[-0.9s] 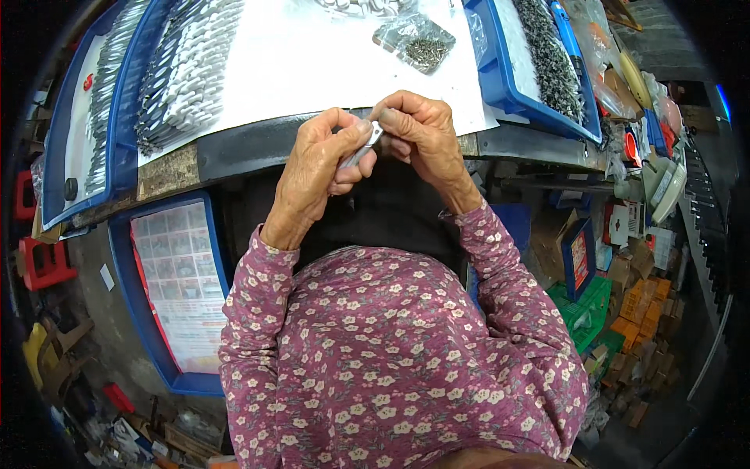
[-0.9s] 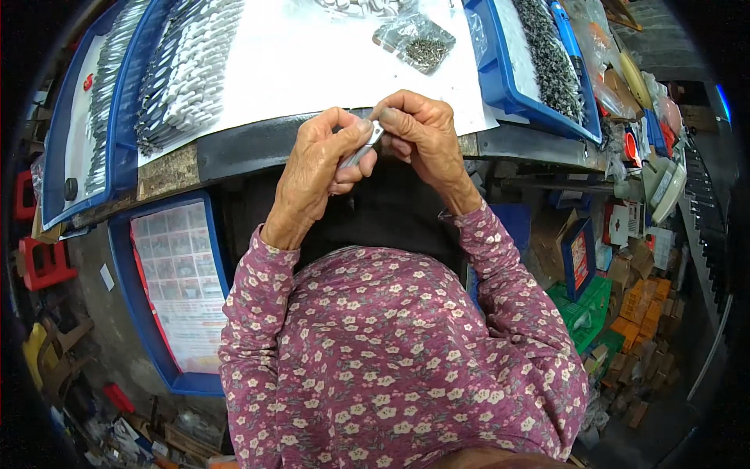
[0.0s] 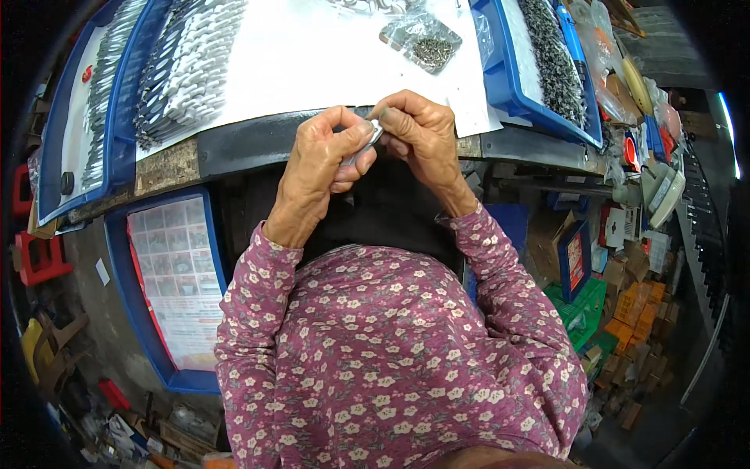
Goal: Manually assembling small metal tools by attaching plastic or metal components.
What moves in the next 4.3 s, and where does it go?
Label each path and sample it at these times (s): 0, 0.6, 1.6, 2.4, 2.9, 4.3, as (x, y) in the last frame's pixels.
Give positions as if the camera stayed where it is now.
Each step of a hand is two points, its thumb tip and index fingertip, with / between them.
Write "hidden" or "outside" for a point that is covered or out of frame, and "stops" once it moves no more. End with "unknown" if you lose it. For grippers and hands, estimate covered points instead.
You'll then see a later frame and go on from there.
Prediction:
metal tool with white plastic end: (364, 142) (352, 120) (244, 61) outside outside hidden
left hand: (370, 121)/(365, 134) (354, 121)/(350, 124) (212, 64)/(219, 35) (104, 124)/(99, 115) (100, 127)/(102, 116) (110, 131)/(106, 108)
right hand: (383, 113)/(372, 115) (361, 109)/(356, 104) (277, 48)/(264, 38) outside outside (431, 43)/(428, 35)

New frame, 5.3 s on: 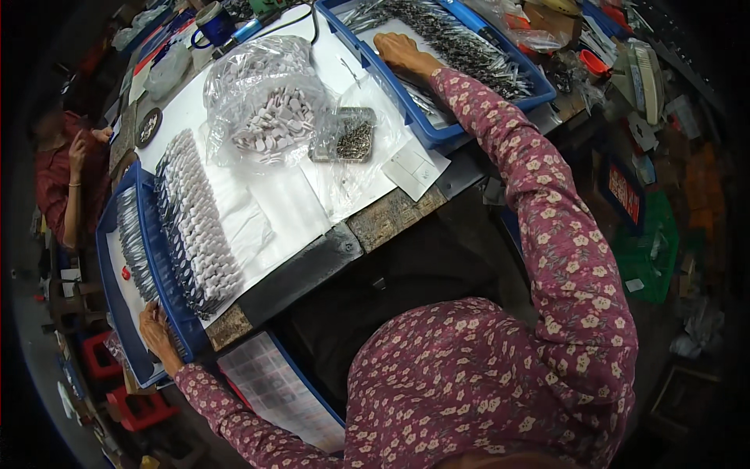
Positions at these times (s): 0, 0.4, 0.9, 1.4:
long silver metal handle: hidden (138, 310) (171, 310) (224, 324)
thin dark metal blade piece: hidden (379, 45) (391, 39) (373, 27)
left hand: (158, 312)/(152, 304) (142, 329)/(134, 316) (165, 332)/(161, 325) (218, 329)/(209, 328)
right hand: (376, 56)/(380, 50) (390, 45)/(395, 41) (399, 31)/(403, 30) (371, 21)/(378, 21)

